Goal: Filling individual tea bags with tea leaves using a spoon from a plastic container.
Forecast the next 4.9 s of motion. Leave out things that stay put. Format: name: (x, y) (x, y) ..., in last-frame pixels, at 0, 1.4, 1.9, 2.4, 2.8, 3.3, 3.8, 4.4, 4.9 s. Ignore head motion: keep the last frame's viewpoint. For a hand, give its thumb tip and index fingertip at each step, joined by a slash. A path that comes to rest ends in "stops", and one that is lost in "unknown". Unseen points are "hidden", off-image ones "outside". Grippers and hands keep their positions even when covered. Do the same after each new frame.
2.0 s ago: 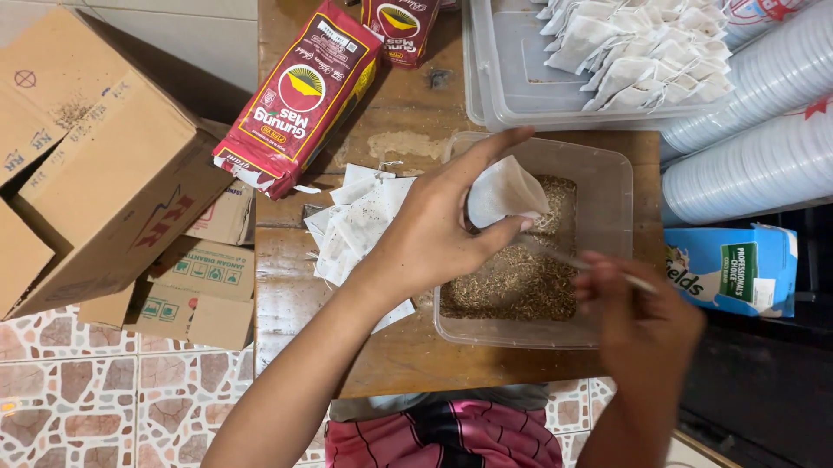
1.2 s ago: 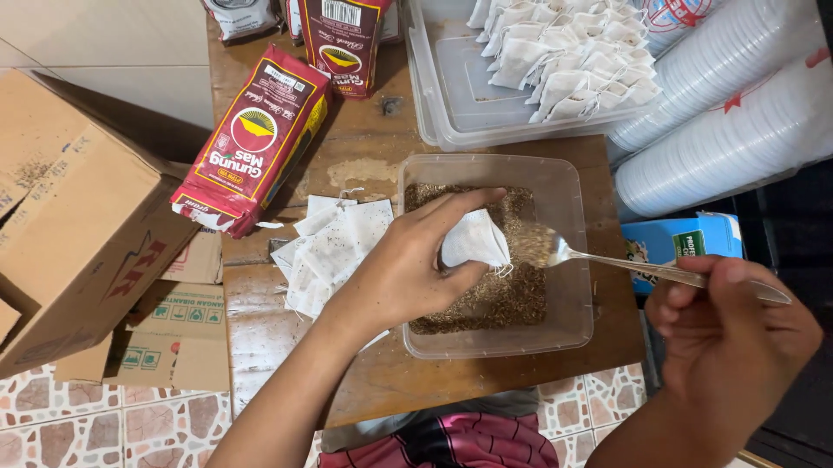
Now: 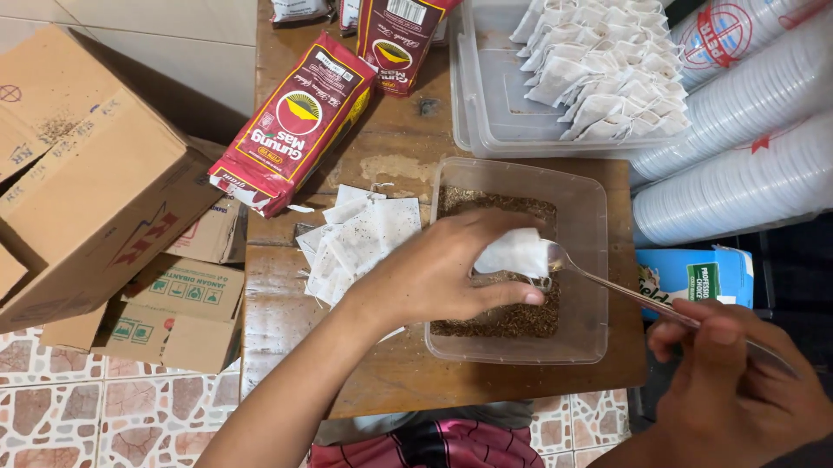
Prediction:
metal spoon: (657, 307) (670, 297) (647, 297) (568, 292) (581, 297) (682, 283) (638, 310) (522, 312) (683, 279)
white paper tea bag: (513, 255) (524, 275) (527, 268) (510, 226) (507, 221) (511, 251) (509, 252) (483, 205) (508, 247)
left hand: (536, 290)/(538, 226) (530, 260)/(511, 274) (528, 254)/(521, 263) (494, 213)/(510, 214) (494, 198)/(509, 206) (528, 289)/(539, 221) (528, 286)/(540, 231) (512, 226)/(503, 174) (522, 273)/(536, 223)
right hand: (724, 312)/(689, 306) (740, 294)/(699, 293) (708, 288)/(665, 292) (605, 302)/(588, 297) (628, 294)/(609, 293) (756, 286)/(723, 288) (689, 328)/(673, 312) (558, 309)/(540, 306) (762, 289)/(721, 288)

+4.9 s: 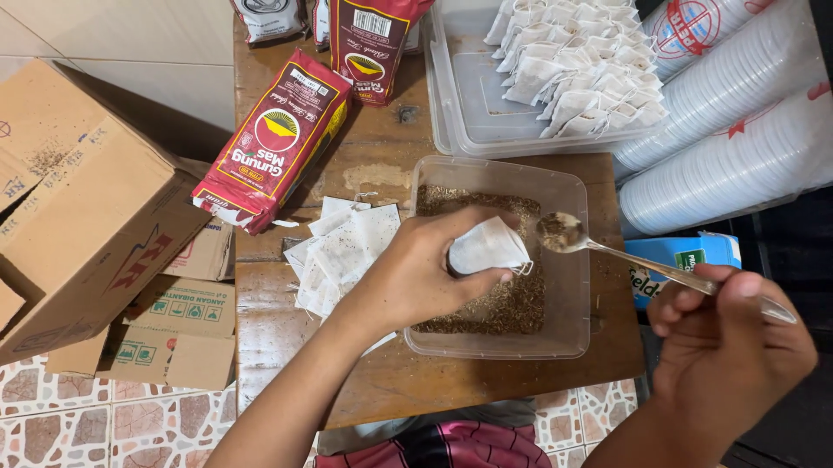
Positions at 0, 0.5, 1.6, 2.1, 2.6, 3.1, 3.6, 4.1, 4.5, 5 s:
metal spoon: (664, 269) (654, 280) (625, 287) (620, 277) (546, 292) (619, 285) (630, 274) (669, 303) (612, 306) (626, 305)
white paper tea bag: (488, 248) (486, 245) (484, 238) (486, 243) (468, 206) (476, 222) (488, 247) (509, 245) (506, 250) (506, 261)
left hand: (504, 273)/(514, 223) (504, 272)/(513, 215) (501, 265)/(510, 212) (504, 269)/(510, 216) (499, 230)/(488, 181) (502, 247)/(491, 199) (516, 282)/(511, 232) (498, 242)/(532, 222) (496, 243)/(522, 236) (498, 249)/(505, 251)
right hand: (739, 275)/(702, 275) (737, 319)/(697, 303) (682, 280)/(658, 284) (685, 293)/(658, 281) (584, 293)/(570, 293) (674, 277)/(656, 286) (700, 283)/(667, 281) (744, 337)/(702, 314) (652, 319)/(637, 310) (667, 307)/(642, 305)

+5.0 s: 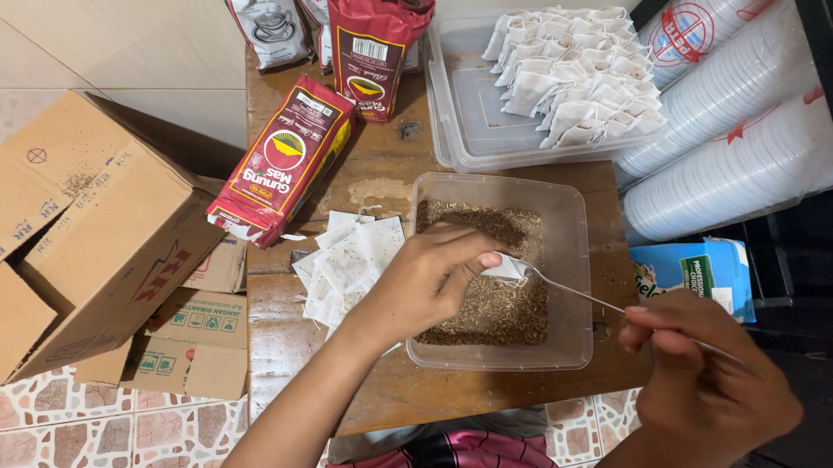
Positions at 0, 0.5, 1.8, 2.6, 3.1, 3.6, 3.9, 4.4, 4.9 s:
metal spoon: (621, 311) (627, 300) (579, 257) (512, 249) (538, 288) (532, 270) (503, 258) (530, 230) (556, 285)
white paper tea bag: (502, 268) (503, 262) (462, 205) (459, 203) (462, 205) (455, 202) stops
left hand: (493, 257)/(501, 258) (494, 252)/(501, 260) (442, 200)/(466, 186) (435, 191)/(467, 191) (440, 197)/(463, 189) (432, 193)/(463, 182) stops
right hand: (661, 311)/(638, 310) (671, 303)/(643, 297) (592, 272)/(585, 266) (518, 270)/(502, 238) (576, 323)/(547, 285) (548, 300)/(524, 268) (508, 278)/(488, 246) (549, 250)/(524, 226) (611, 321)/(566, 283)

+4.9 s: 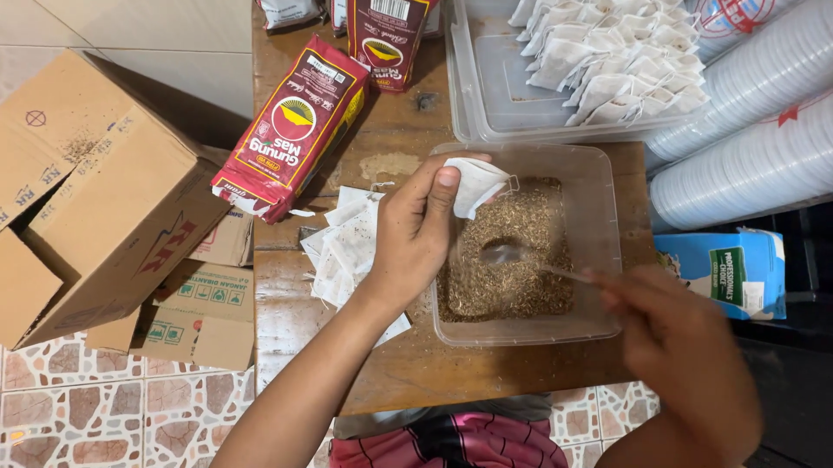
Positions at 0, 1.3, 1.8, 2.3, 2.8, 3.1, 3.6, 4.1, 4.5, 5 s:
metal spoon: (573, 276) (660, 293) (659, 302) (650, 307) (551, 317) (651, 299) (667, 267) (671, 281) (543, 310) (697, 276)
white paper tea bag: (476, 183) (508, 254) (513, 259) (502, 250) (486, 218) (494, 227) (501, 239) (495, 229) (475, 205) (494, 229)
left hand: (450, 173)/(483, 162) (536, 291)/(526, 228) (537, 294)/(540, 233) (528, 277)/(527, 227) (525, 247)/(507, 189) (523, 252)/(519, 199) (535, 273)/(526, 210) (523, 259)/(514, 208) (507, 224)/(491, 185) (522, 257)/(522, 210)
right hand: (629, 316)/(584, 274) (739, 312)/(692, 282) (694, 313)/(660, 264) (762, 370)/(719, 336) (596, 319)/(572, 315) (723, 309)/(705, 312) (763, 289)/(728, 285) (749, 337)/(719, 311) (590, 310)/(566, 305) (784, 298)/(748, 297)

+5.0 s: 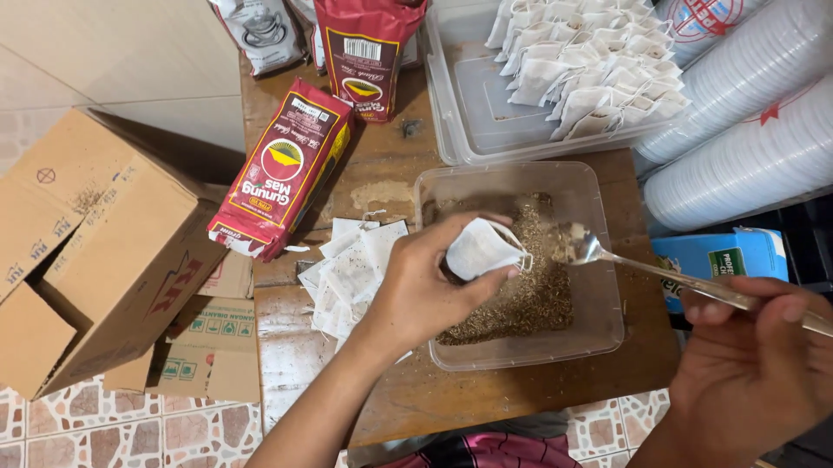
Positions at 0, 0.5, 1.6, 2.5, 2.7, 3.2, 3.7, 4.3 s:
metal spoon: (690, 281) (655, 303) (663, 336) (545, 305) (555, 306) (703, 282) (668, 281) (652, 304)
white paper tea bag: (482, 250) (492, 257) (496, 264) (467, 227) (466, 225) (491, 262) (496, 273) (495, 274)
left hand: (512, 274)/(507, 229) (529, 286)/(514, 234) (514, 277)/(530, 242) (482, 233)/(498, 215) (479, 232)/(494, 214) (523, 295)/(522, 252) (528, 309)/(525, 271) (529, 304)/(520, 267)
right hand: (778, 300)/(744, 300) (749, 355)/(691, 326) (728, 368)/(683, 357) (580, 309)/(561, 300) (596, 304)/(577, 297) (812, 291)/(766, 290) (756, 288)/(721, 289) (744, 345)/(705, 315)

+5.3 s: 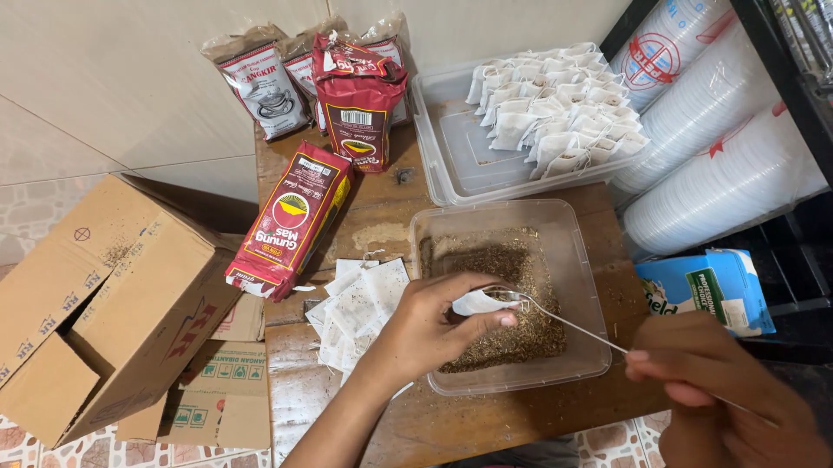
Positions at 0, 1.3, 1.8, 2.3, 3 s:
metal spoon: (618, 348) (562, 344) (545, 330) (533, 327) (533, 327)
white paper tea bag: (483, 302) (486, 289) (485, 291) (514, 281) (516, 291)
left hand: (510, 325)/(503, 284) (506, 312)/(500, 273) (501, 312)/(499, 276) (490, 296)/(493, 260) (494, 291)/(496, 284)
right hand: (678, 372)/(640, 359) (605, 365)/(614, 370) (545, 324)/(555, 296) (552, 285)/(550, 289) (557, 294)/(545, 293)

